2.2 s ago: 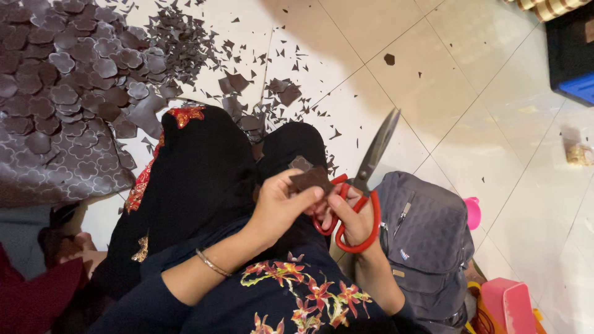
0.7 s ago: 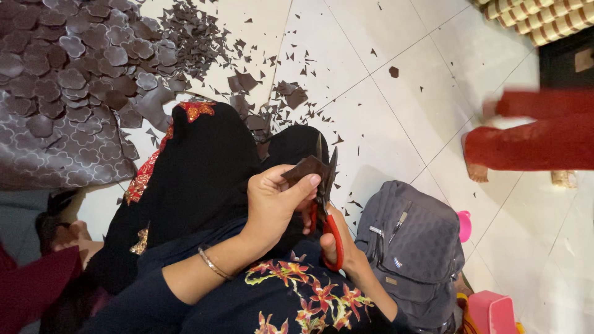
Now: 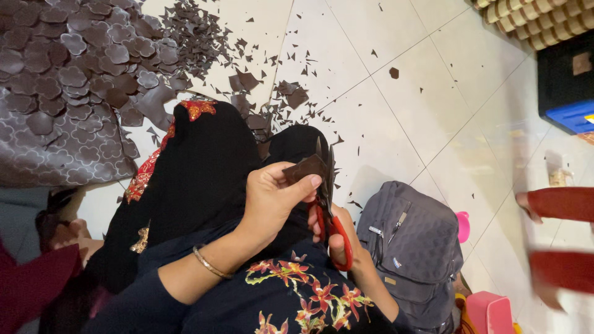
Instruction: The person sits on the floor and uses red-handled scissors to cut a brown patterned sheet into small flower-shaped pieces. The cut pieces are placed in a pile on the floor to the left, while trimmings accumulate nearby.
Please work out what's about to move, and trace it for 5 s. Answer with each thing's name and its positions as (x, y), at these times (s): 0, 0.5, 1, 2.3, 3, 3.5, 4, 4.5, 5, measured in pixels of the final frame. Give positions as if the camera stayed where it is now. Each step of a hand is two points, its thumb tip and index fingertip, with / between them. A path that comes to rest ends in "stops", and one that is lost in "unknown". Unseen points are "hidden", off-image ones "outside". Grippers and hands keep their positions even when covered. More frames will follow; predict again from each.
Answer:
red-handled scissors: (327, 204) (327, 207) (327, 203) (332, 208) (329, 208) (332, 209) (342, 195) (350, 189) (335, 205)
small brown patterned piece: (305, 171) (304, 169) (304, 166) (307, 176) (310, 176) (310, 175) (319, 188) (324, 179) (322, 175)
left hand: (315, 180)/(313, 179) (313, 179)/(311, 179) (311, 177)/(312, 174) (309, 180)/(311, 181) (314, 181)/(309, 185) (314, 180)/(307, 183) (321, 199)/(315, 194) (325, 191)/(329, 185) (323, 184)/(323, 173)
right hand: (344, 241)/(313, 220) (345, 242)/(319, 227) (346, 239)/(315, 226) (342, 229)/(319, 225) (347, 242)/(318, 232) (325, 216)/(327, 235) (320, 213)/(319, 200) (334, 208)/(329, 192) (346, 243)/(312, 207)

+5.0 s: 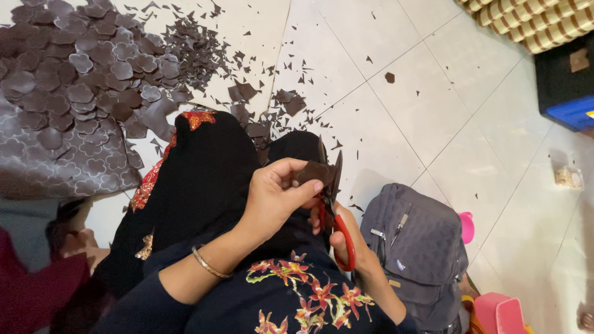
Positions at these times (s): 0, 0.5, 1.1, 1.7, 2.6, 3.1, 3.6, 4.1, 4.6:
red-handled scissors: (330, 204) (329, 206) (325, 205) (329, 206) (339, 216) (344, 202) (316, 196) stops
small brown patterned piece: (316, 174) (311, 177) (311, 177) (310, 176) (308, 181) (298, 165) (274, 144) (275, 141) (272, 147)
left hand: (317, 183)/(318, 173) (315, 185)/(315, 173) (317, 181)/(316, 179) (315, 179)/(313, 178) (314, 186)/(310, 186) (300, 169)/(301, 168) (279, 144)/(274, 129) (269, 129)/(276, 127) (269, 131)/(274, 135)
right hand: (341, 239)/(310, 207) (353, 240)/(314, 223) (352, 245)/(310, 223) (358, 236)/(314, 219) (367, 246)/(341, 241) (353, 220)/(336, 224) (316, 198)/(307, 213) (321, 182)/(303, 204) (321, 186)/(302, 208)

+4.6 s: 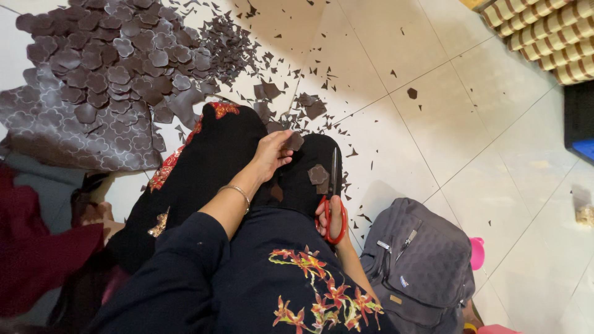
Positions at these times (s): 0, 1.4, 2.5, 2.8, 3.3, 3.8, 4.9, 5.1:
red-handled scissors: (334, 195) (314, 201) (313, 200) (313, 200) (313, 200) (313, 198) (315, 193) (316, 194)
small brown patterned piece: (294, 142) (296, 157) (294, 154) (294, 154) (293, 153) (293, 153) hidden hidden
left hand: (293, 126)/(298, 131) (312, 157)/(313, 156) (312, 155)/(311, 153) (311, 154)/(310, 153) (311, 154)/(310, 152) (310, 154)/(309, 152) (163, 25)/(145, 33) (246, 83)/(237, 56)
right hand: (338, 187)/(315, 207) (313, 207)/(306, 219) (313, 207)/(306, 218) (315, 207)/(306, 219) (313, 207)/(306, 219) (311, 204)/(308, 220) (317, 194)/(309, 214) (317, 192)/(309, 212)

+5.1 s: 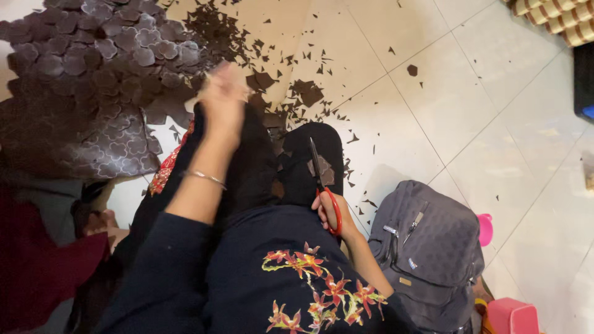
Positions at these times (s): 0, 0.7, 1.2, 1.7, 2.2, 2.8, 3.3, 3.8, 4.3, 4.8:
red-handled scissors: (320, 187) (361, 189) (353, 209) (350, 213) (350, 212) (352, 215) (349, 215) stops
small brown patterned piece: (320, 166) (322, 164) (332, 180) (329, 184) (329, 182) (331, 182) (330, 183) (328, 181) (326, 180) (324, 178)
left hand: (243, 82)/(232, 55) (322, 167)/(317, 162) (337, 188)/(334, 177) (341, 192)/(335, 181) (340, 191)/(336, 179) (339, 194)/(333, 171) (337, 196)/(334, 172) (335, 186)/(335, 174) (333, 186)/(330, 171) (332, 185)/(331, 171)
right hand: (321, 186)/(314, 206) (342, 194)/(339, 184) (363, 247)/(329, 204) (363, 252)/(324, 215) (374, 248)/(326, 222) (371, 246)/(333, 231) (378, 250)/(326, 231) (376, 248)/(332, 237) (375, 248)/(331, 239) (364, 239)/(334, 239)

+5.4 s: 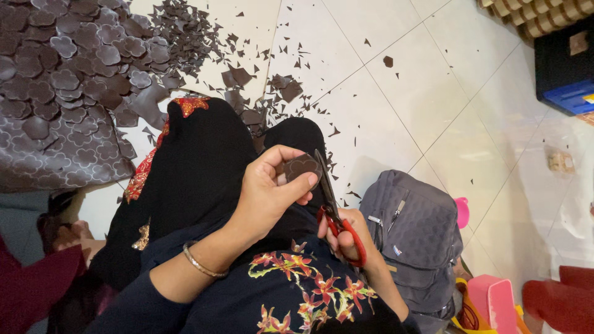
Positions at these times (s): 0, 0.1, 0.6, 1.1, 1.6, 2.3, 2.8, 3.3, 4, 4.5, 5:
red-handled scissors: (332, 210) (332, 209) (333, 207) (332, 209) (331, 209) (332, 207) (337, 205) (338, 207) (343, 212) (350, 207) (340, 215)
small brown patterned piece: (303, 169) (303, 169) (309, 176) (307, 177) (309, 177) (310, 180) (311, 174) (313, 176) (311, 180) (310, 183) (306, 188)
left hand: (312, 177)/(308, 162) (313, 177)/(308, 161) (318, 186)/(314, 168) (318, 184)/(307, 168) (319, 184)/(310, 168) (321, 185)/(313, 171) (320, 185)/(322, 178) (319, 189)/(312, 188) (317, 191)/(314, 189) (310, 188)/(308, 186) (309, 191)/(305, 190)
right hand: (341, 235)/(322, 233) (340, 236)/(317, 230) (358, 241)/(313, 212) (363, 246)/(312, 214) (370, 242)/(316, 232) (373, 241)/(321, 234) (359, 245)/(315, 210) (365, 245)/(320, 222) (368, 241)/(336, 225) (379, 244)/(331, 208) (371, 246)/(328, 229)

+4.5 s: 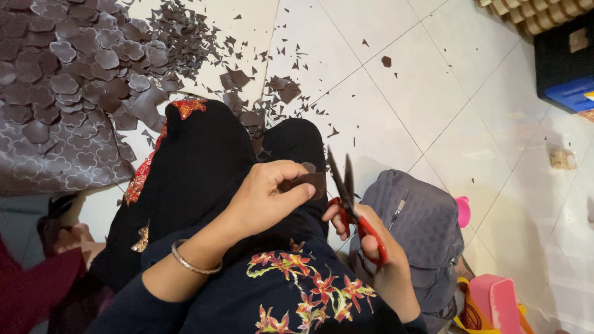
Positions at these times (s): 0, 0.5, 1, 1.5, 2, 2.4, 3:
red-handled scissors: (349, 207) (339, 214) (341, 214) (337, 210) (338, 210) (338, 209) (360, 171)
right hand: (377, 243)/(331, 208) (370, 246)/(328, 229) (364, 228)/(340, 235) (375, 241)/(322, 214) (379, 236)/(329, 222) (367, 230)/(333, 228) (333, 184)/(332, 187)

